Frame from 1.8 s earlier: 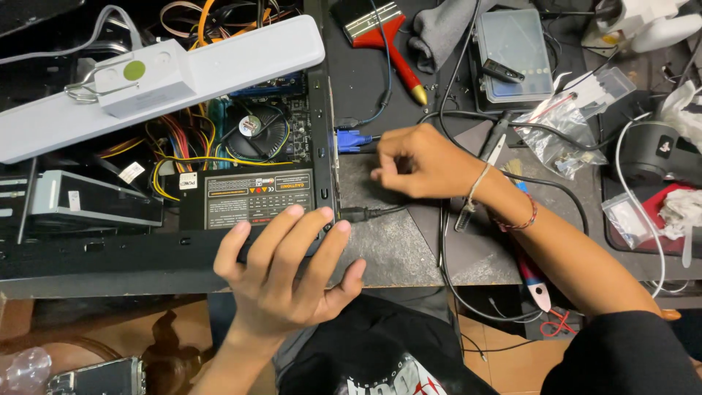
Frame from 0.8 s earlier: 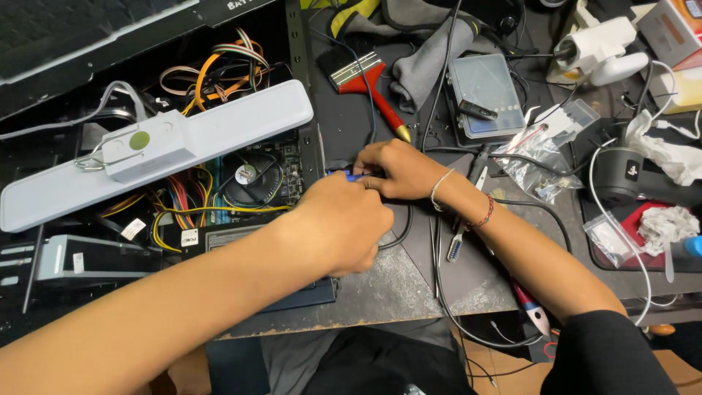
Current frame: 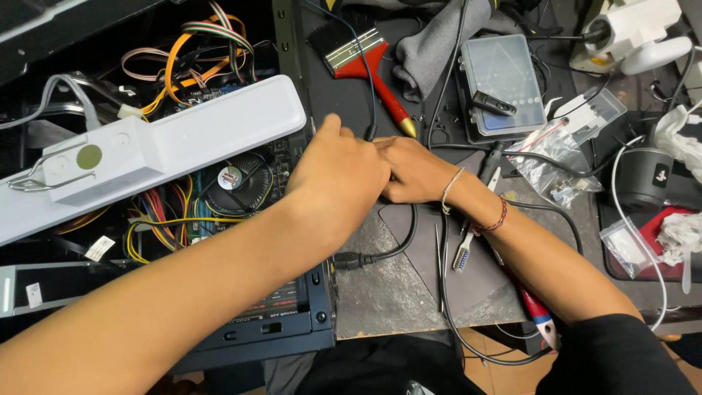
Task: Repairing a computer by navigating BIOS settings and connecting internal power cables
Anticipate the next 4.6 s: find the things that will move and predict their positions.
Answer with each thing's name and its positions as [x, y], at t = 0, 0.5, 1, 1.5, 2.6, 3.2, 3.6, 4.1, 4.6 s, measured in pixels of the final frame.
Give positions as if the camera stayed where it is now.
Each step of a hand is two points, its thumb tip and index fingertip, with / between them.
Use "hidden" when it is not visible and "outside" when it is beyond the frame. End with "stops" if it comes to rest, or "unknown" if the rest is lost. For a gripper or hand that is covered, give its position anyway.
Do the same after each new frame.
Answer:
blue VGA plug with black cable: hidden hidden hidden [406, 142] [424, 163] [428, 180] [432, 203] [463, 205] [473, 162]
white toothbrush-style cleaning brush: [469, 236] [469, 236] [469, 236] [469, 236] [469, 236] [469, 236] [469, 236] [474, 246] [557, 155]
left hand: [355, 178]/[362, 175] [337, 178]/[341, 172] [337, 185]/[349, 163] [394, 155]/[389, 134] [411, 172]/[410, 143] [400, 170]/[418, 162] [399, 190]/[412, 201] [445, 206]/[460, 198] [467, 182]/[475, 167]
right hand: [376, 190]/[385, 177] [365, 180]/[383, 176] [377, 171]/[379, 179] [422, 146]/[408, 151] [420, 176]/[414, 154] [424, 174]/[416, 162] [502, 225]/[484, 232] [481, 249]/[485, 247] [549, 182]/[539, 174]

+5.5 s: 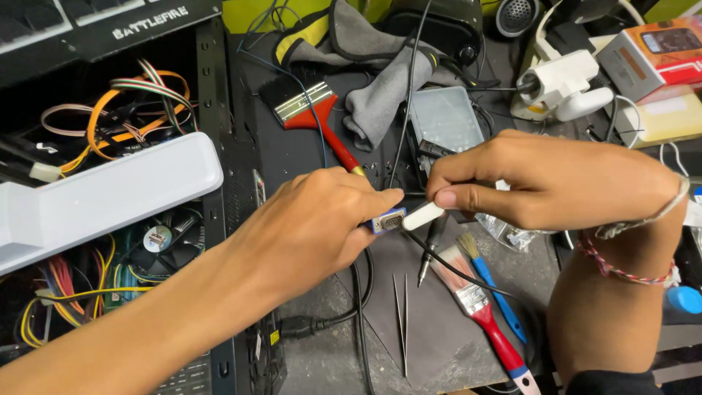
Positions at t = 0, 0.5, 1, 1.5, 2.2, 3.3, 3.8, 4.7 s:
blue VGA plug with black cable: [387, 221] [384, 213] [377, 219] [378, 214] [379, 218] [377, 222] [380, 215] [370, 211]
white toothbrush-style cleaning brush: [441, 206] [426, 203] [447, 192] [416, 209] [440, 185] [419, 200] [430, 206] [429, 202]
left hand: [363, 227]/[401, 200] [352, 218]/[372, 211] [329, 224]/[332, 232] [334, 221]/[331, 224] [339, 224]/[331, 227] [354, 226]/[340, 225] [334, 214]/[346, 228] [331, 222]/[366, 226]
right hand: [437, 200]/[465, 225] [433, 205]/[418, 218] [453, 198]/[448, 208] [418, 215]/[420, 227] [445, 190]/[451, 203] [420, 205]/[424, 226] [431, 211]/[447, 233] [432, 208]/[455, 229]

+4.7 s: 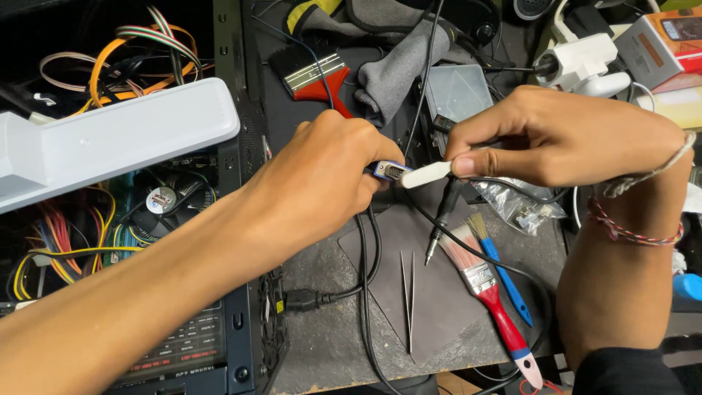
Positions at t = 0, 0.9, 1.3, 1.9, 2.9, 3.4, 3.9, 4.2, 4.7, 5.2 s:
blue VGA plug with black cable: [389, 171] [391, 177] [399, 161] [396, 155] [396, 147] [398, 142] [396, 141] [396, 152] [399, 170] [395, 183]
white toothbrush-style cleaning brush: [449, 167] [472, 171] [442, 163] [440, 136] [462, 133] [430, 149] [434, 145] [424, 159] [438, 171] [453, 167]
left hand: [349, 180]/[384, 188] [340, 180]/[382, 182] [375, 173]/[371, 183] [408, 171]/[395, 171] [402, 171]/[389, 181] [397, 168]/[389, 180] [396, 169]/[386, 175] [371, 169]/[389, 185] [380, 183]/[411, 180] [377, 190]/[415, 182]
right hand: [454, 170]/[476, 195] [479, 176]/[496, 195] [448, 166]/[464, 191] [444, 139]/[473, 162] [468, 139]/[486, 159] [435, 151]/[449, 169] [437, 151]/[460, 169] [430, 162]/[445, 181] [441, 174]/[448, 189] [454, 173]/[469, 187]

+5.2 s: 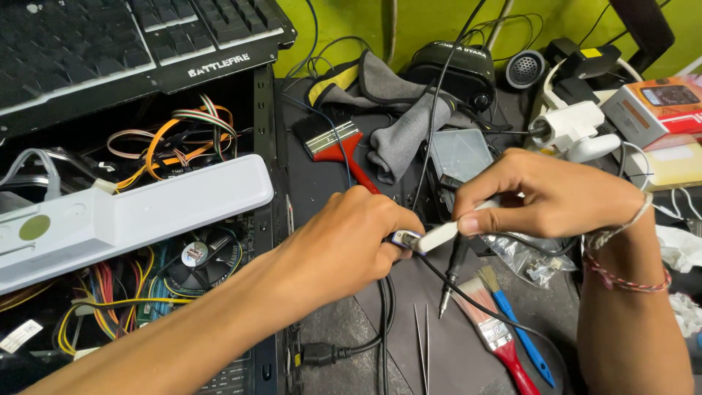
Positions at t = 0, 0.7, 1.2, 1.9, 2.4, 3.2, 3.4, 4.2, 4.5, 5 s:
blue VGA plug with black cable: [406, 239] [410, 248] [409, 251] [420, 243] [418, 253] [403, 272] [401, 270] [406, 232] [399, 227] [402, 222]
white toothbrush-style cleaning brush: [457, 226] [432, 261] [441, 256] [462, 207] [441, 231] [439, 270] [444, 254] [444, 215] [460, 227] [467, 230]
left hand: [390, 246]/[425, 238] [378, 250]/[397, 257] [369, 251]/[393, 259] [407, 252]/[400, 253] [388, 254]/[386, 259] [383, 275]/[389, 292] [397, 289]/[395, 295] [407, 248]/[391, 255] [408, 243]/[387, 255] [408, 241]/[380, 252]
right hand: [458, 232]/[474, 243] [428, 267]/[461, 267] [442, 259]/[459, 268] [464, 204]/[511, 213] [440, 230]/[485, 233] [444, 269]/[455, 274] [446, 257]/[451, 263] [447, 217]/[449, 235] [465, 232]/[456, 249] [469, 238]/[481, 260]

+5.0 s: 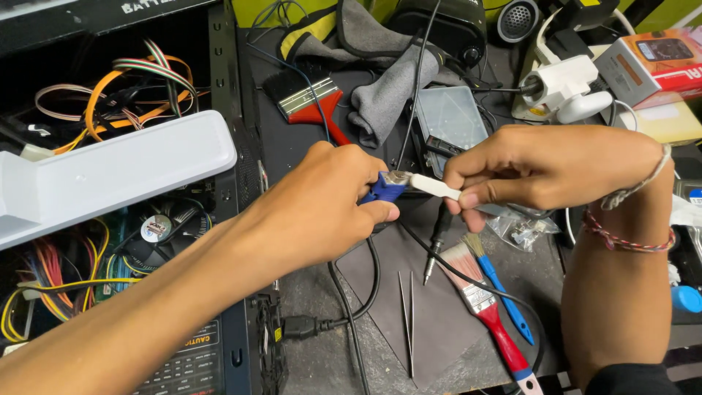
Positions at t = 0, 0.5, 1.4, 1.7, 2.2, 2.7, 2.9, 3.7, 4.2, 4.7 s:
blue VGA plug with black cable: [387, 188] [385, 202] [377, 190] [382, 197] [381, 198] [386, 189] stops
white toothbrush-style cleaning brush: [456, 194] [447, 192] [430, 180] [442, 185] [441, 187] [428, 190] [442, 193] [425, 177] [440, 178] [439, 180]
left hand: [394, 208]/[363, 221] [386, 223]/[382, 223] [380, 210]/[367, 205] [380, 217]/[375, 214] [384, 217]/[371, 217] [383, 214]/[368, 211] [379, 211]/[363, 215] [385, 211]/[372, 188] [389, 214]/[379, 199] [389, 214]/[369, 210]
right hand: [459, 203]/[470, 226] [450, 195]/[455, 221] [433, 184]/[447, 209] [445, 189]/[465, 210] [442, 189]/[461, 214] [430, 193]/[442, 220] [443, 195]/[468, 217] [428, 180]/[449, 207] [441, 182]/[461, 204] [442, 183]/[462, 204]

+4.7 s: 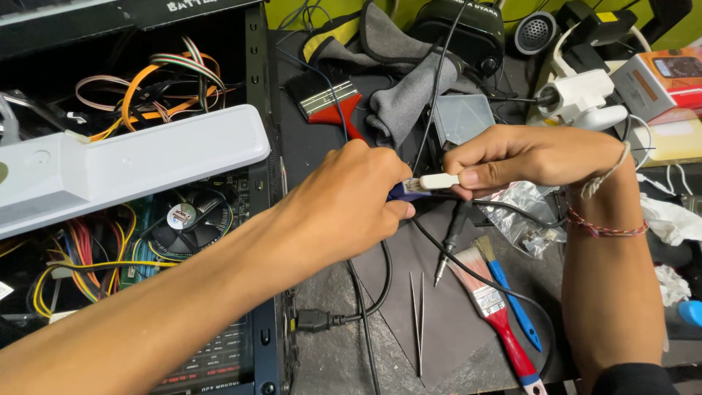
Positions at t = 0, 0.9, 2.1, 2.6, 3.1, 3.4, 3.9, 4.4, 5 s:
white toothbrush-style cleaning brush: [456, 179] [444, 183] [458, 179] [450, 180] [441, 177] [451, 176] [440, 179] [435, 183] [454, 175]
right hand: [460, 182]/[478, 203] [447, 184]/[461, 209] [458, 179]/[486, 195] [451, 182]/[474, 200] [443, 178]/[457, 204] [453, 176]/[475, 195] [441, 180]/[454, 207] [437, 184]/[454, 208] [455, 176]/[483, 191]

